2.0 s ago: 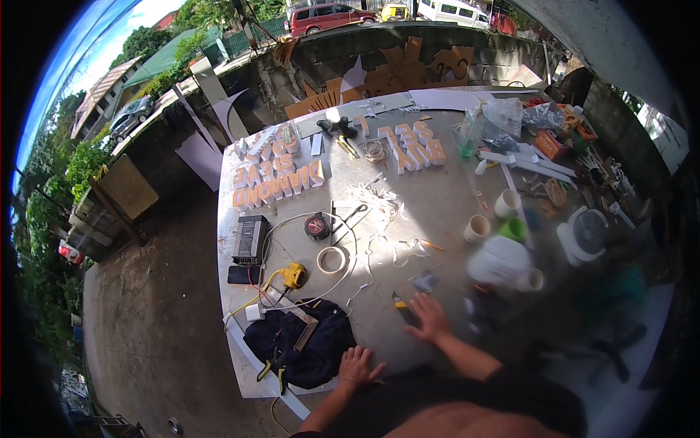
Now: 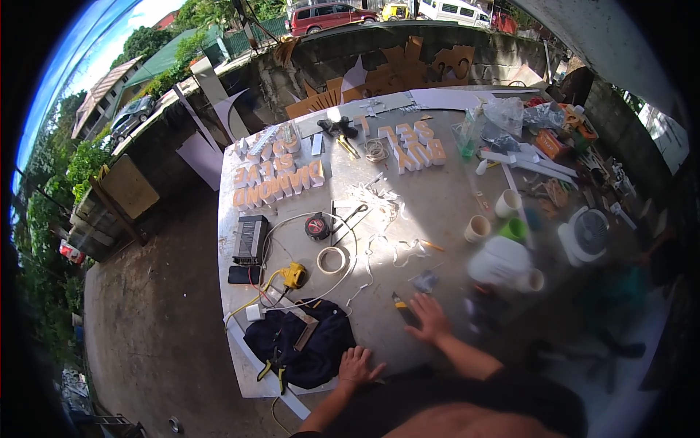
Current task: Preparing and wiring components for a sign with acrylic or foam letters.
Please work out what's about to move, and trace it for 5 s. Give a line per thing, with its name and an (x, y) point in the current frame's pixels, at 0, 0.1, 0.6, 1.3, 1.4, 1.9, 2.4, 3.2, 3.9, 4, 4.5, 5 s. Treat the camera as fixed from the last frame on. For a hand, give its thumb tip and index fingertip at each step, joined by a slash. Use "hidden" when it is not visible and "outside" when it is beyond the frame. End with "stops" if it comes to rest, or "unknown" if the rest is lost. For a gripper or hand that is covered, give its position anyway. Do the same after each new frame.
left hand: (384, 364)/(369, 355) (384, 364)/(368, 355) (384, 364)/(368, 355) (384, 364)/(369, 355) (384, 364)/(369, 355) (385, 364)/(369, 356) (385, 364)/(369, 356) (377, 364)/(360, 355) (370, 360)/(352, 351) (371, 359)/(353, 349) (379, 357)/(361, 349) (367, 359)/(352, 351)

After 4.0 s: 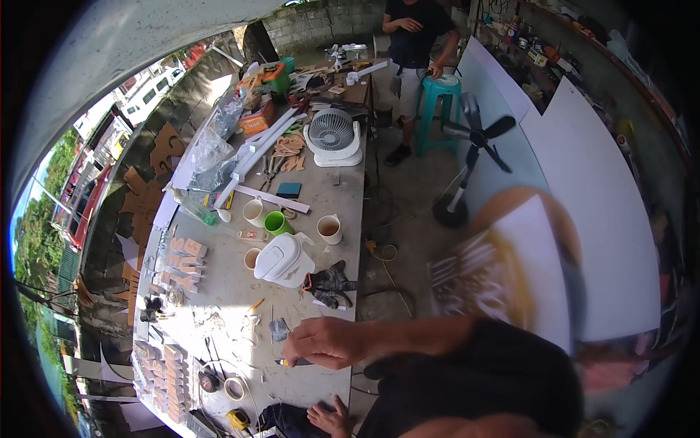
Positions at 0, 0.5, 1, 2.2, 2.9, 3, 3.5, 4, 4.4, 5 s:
right hand: (302, 361)/(297, 363) outside outside (291, 358)/(272, 329) (289, 267)/(289, 251) (313, 306)/(309, 291) (340, 371)/(333, 362) (359, 363)/(354, 353) (368, 361)/(364, 351) (326, 314)/(320, 306)

